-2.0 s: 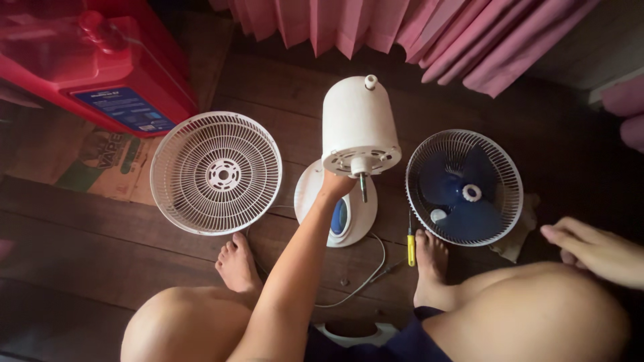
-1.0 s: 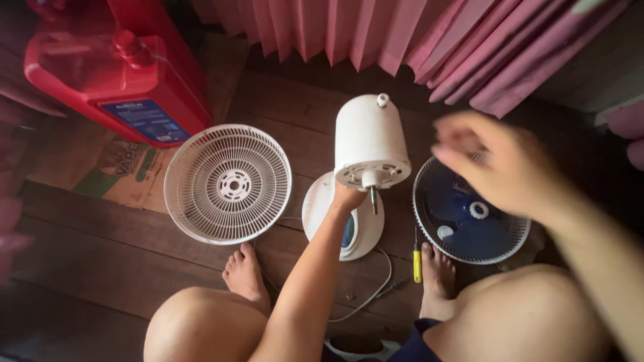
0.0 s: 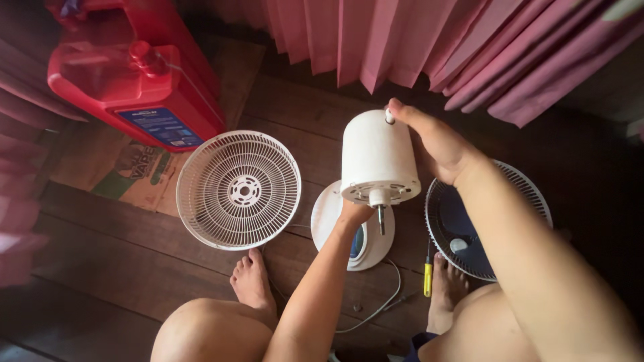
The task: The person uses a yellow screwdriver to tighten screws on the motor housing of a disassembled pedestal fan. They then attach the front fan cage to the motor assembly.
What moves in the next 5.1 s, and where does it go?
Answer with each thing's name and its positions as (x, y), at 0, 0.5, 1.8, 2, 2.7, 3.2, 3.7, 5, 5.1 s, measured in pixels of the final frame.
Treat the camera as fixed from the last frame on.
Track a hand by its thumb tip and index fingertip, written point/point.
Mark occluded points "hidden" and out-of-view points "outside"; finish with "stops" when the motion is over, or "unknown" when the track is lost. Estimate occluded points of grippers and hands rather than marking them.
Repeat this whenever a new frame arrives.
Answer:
white fan motor and stand: (376, 177) (378, 176) (400, 175) (400, 176) (402, 177) (400, 177) (396, 175) (384, 165) (385, 165)
left hand: (379, 192)/(378, 188) (382, 194)/(381, 188) (392, 189)/(384, 169) (392, 188)/(384, 169) (393, 190)/(383, 171) (394, 190)/(386, 173) (391, 193)/(385, 181) (303, 128)/(292, 125) (294, 131)/(281, 125)
right hand: (398, 98)/(384, 109) (384, 119)/(396, 107) (370, 270)/(370, 244) (374, 269)/(370, 244) (365, 254)/(368, 244) (367, 244)/(368, 234) (368, 249)/(368, 233) (393, 89)/(381, 98) (394, 90)/(390, 95)

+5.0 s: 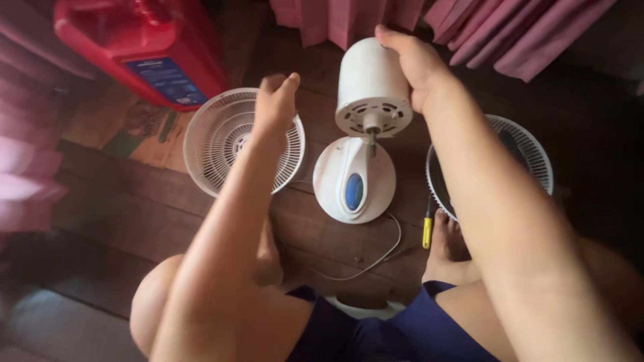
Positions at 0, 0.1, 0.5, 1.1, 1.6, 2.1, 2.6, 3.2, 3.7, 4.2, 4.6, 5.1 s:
white fan cage: (240, 143) (240, 143) (240, 143) (240, 143) (240, 143) (240, 143) (240, 143) (240, 143) (240, 143) (248, 143) (211, 97) outside
left hand: (296, 78)/(287, 78) (286, 79)/(274, 76) (262, 169)/(255, 145) (237, 164)/(228, 146) (261, 147)/(254, 127) (274, 143)/(269, 122) (265, 156)/(262, 137) (234, 186)/(231, 167) (224, 182)/(212, 191) (244, 199)/(237, 195) (211, 168)/(195, 167) (128, 157)/(98, 140)
right hand: (380, 29)/(371, 43) (383, 31)/(381, 40) (411, 62)/(413, 35) (382, 53)/(369, 44) (493, 96)/(499, 74) (531, 166)/(536, 148) (505, 174)/(509, 157) (492, 196)/(494, 179) (483, 190)/(484, 170) (441, 200)/(437, 186) (363, 243)/(357, 231) (344, 255)/(331, 238)

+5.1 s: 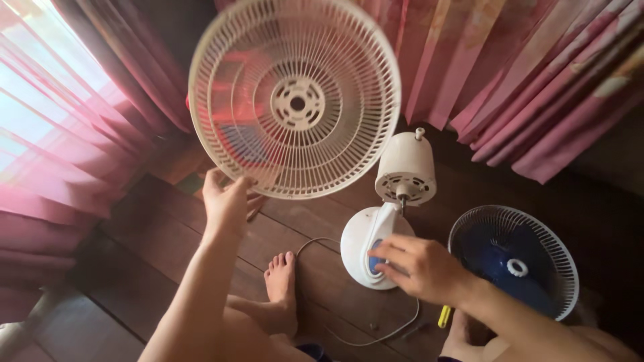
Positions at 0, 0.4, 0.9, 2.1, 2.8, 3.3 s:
white fan cage: (295, 99) (324, 58) (431, 54) (462, 167) (441, 188) (425, 207)
left hand: (249, 179)/(234, 166) (248, 154)/(234, 137) (294, 143)/(281, 122) (330, 200)/(322, 166) (318, 227)/(313, 184) (317, 231)/(318, 200)
right hand: (379, 271)/(372, 256) (411, 254)/(405, 237) (593, 180)/(626, 156) outside/(621, 207) (574, 252)/(563, 230) (532, 268)/(528, 251)

